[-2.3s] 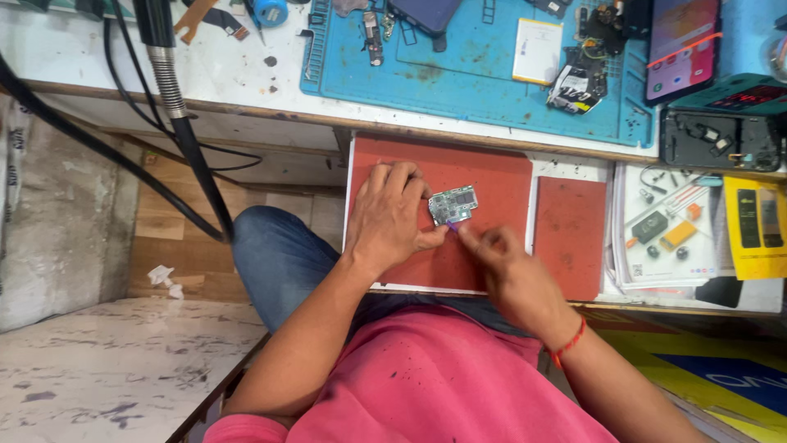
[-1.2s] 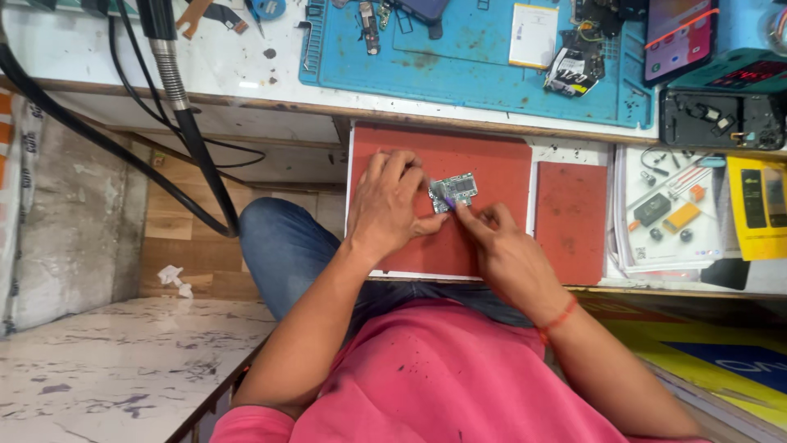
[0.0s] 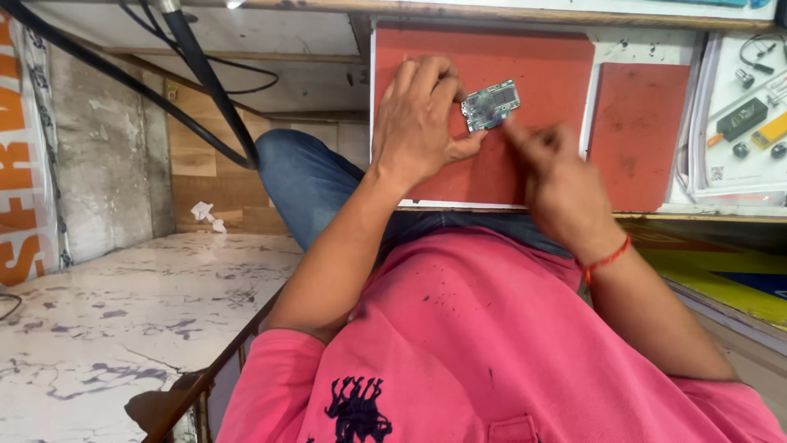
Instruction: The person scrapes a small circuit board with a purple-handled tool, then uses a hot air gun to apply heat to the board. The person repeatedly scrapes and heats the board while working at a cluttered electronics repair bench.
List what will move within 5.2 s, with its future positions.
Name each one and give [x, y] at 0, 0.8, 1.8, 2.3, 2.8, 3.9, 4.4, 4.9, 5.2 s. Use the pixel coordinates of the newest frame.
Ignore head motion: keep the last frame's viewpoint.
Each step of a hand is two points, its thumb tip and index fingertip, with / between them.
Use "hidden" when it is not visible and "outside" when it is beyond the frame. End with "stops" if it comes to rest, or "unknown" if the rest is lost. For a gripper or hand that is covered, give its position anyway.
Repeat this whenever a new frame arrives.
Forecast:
purple-handled brush: [500, 121] [495, 117] [485, 97] [485, 111] [479, 117] [505, 77] [512, 91] [492, 100] [483, 110]
small circuit board: [489, 106] [473, 115] [488, 92] [483, 88] [490, 93] [493, 71] [496, 65] [492, 74] [493, 80]
left hand: [475, 134]/[456, 102] [463, 144]/[444, 105] [472, 125]/[458, 76] [468, 124]/[455, 85] [472, 127]/[457, 84] [478, 108]/[460, 69] [478, 103]/[462, 61] [478, 106]/[460, 64] [477, 111]/[460, 69]
right hand: [538, 173]/[509, 125] [535, 155]/[506, 107] [517, 148]/[494, 103] [526, 158]/[495, 116] [527, 153]/[491, 117] [539, 138]/[517, 88] [539, 144]/[521, 98] [536, 146]/[505, 104] [531, 141]/[494, 101]

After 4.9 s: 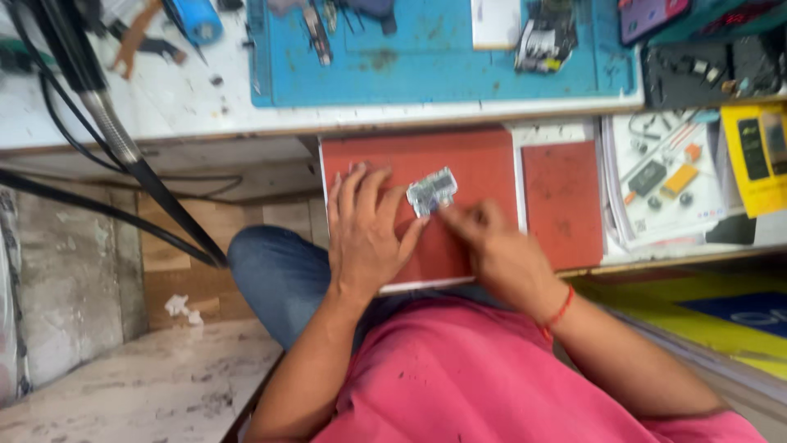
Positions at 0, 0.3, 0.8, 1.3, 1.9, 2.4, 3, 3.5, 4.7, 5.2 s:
purple-handled brush: [438, 207] [430, 218] [431, 215] [437, 213] [438, 204] [439, 187] [440, 196] [443, 186] [453, 181] [452, 186]
right hand: [483, 242]/[450, 210] [478, 241]/[439, 211] [481, 242]/[444, 212] [482, 245]/[444, 211] [472, 234]/[449, 199] [475, 229]/[449, 196] [487, 230]/[452, 199] [483, 230]/[452, 192] [487, 218]/[461, 185] [487, 231]/[461, 196]

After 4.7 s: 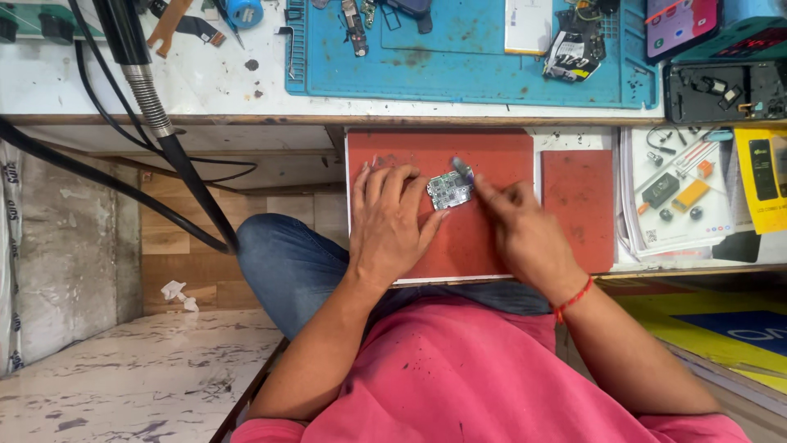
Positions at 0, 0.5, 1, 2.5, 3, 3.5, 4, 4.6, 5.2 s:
purple-handled brush: [469, 176] [467, 182] [455, 201] [463, 198] [469, 193] [461, 180] [468, 174] [458, 195] [462, 175]
right hand: [500, 216]/[477, 181] [500, 228]/[476, 192] [486, 239]/[457, 200] [503, 239]/[471, 201] [501, 239]/[474, 197] [495, 228]/[472, 186] [501, 218]/[476, 180] [497, 236]/[465, 200] [493, 230]/[472, 186]

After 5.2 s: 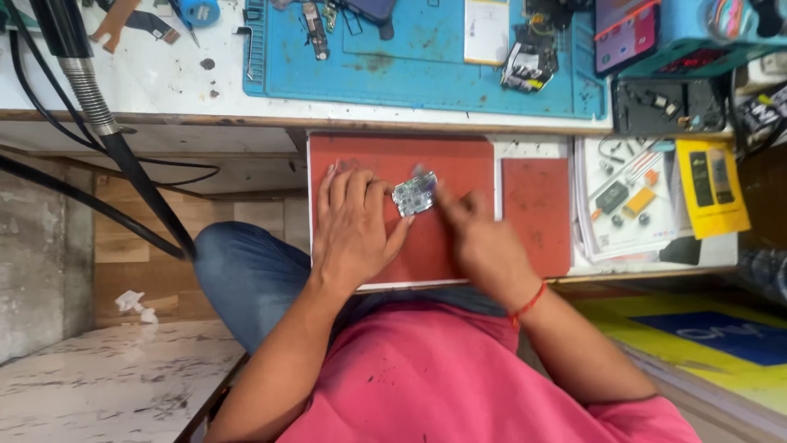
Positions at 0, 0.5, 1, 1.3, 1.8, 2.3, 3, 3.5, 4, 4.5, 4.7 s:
purple-handled brush: [432, 183] [421, 203] [418, 206] [419, 204] [427, 198] [432, 173] [444, 189] [443, 184] [435, 202] [439, 183] [432, 183]
right hand: [463, 236]/[441, 194] [462, 247]/[428, 205] [458, 240]/[424, 204] [461, 233]/[426, 200] [462, 237]/[433, 195] [465, 216]/[437, 180] [477, 230]/[452, 193] [473, 226]/[449, 194] [472, 246]/[446, 206] [472, 233]/[448, 193] [468, 229]/[441, 190]

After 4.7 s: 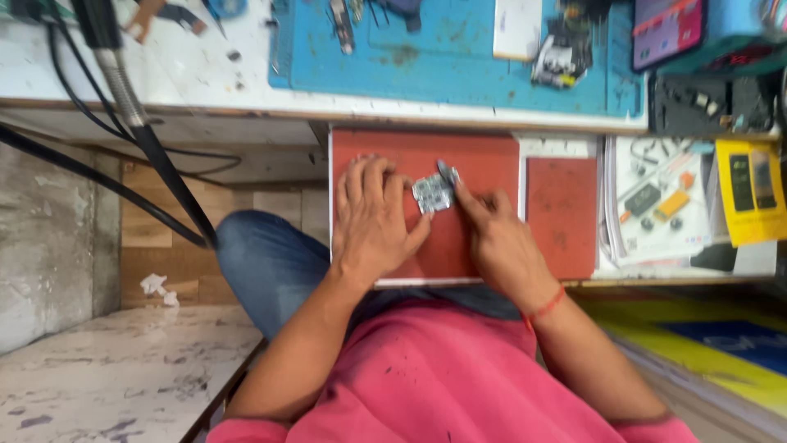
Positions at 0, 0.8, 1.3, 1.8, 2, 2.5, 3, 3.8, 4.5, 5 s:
purple-handled brush: [451, 178] [436, 209] [437, 209] [431, 226] [434, 209] [433, 213] [441, 204] [450, 193] [433, 196] [436, 197]
small circuit board: [434, 192] [438, 193] [439, 194] [439, 208] [437, 197] [438, 195] [429, 198] [423, 190] stops
right hand: [486, 227]/[459, 187] [471, 242]/[441, 214] [474, 242]/[442, 208] [466, 242]/[432, 210] [477, 244]/[440, 209] [472, 243]/[438, 209] [485, 244]/[452, 204] [489, 239]/[456, 200] [474, 237]/[439, 201] [479, 235]/[446, 199]

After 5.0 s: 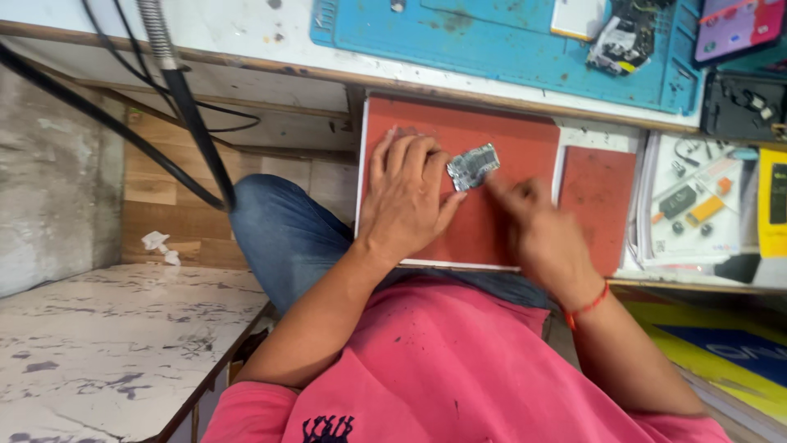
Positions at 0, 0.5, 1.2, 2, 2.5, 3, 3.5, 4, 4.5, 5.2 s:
purple-handled brush: [481, 174] [475, 181] [490, 166] [484, 183] [483, 189] [488, 188] [509, 162] [503, 155] [493, 168] [499, 153]
small circuit board: [472, 166] [474, 171] [479, 168] [483, 173] [488, 170] [488, 171] [484, 167] [483, 171] [485, 168] [486, 161]
right hand: [520, 219]/[492, 176] [509, 220]/[479, 180] [514, 216]/[493, 174] [517, 218]/[491, 180] [517, 224]/[487, 185] [522, 224]/[490, 183] [528, 203]/[513, 168] [524, 200]/[509, 164] [525, 210]/[500, 172] [530, 207]/[503, 170]

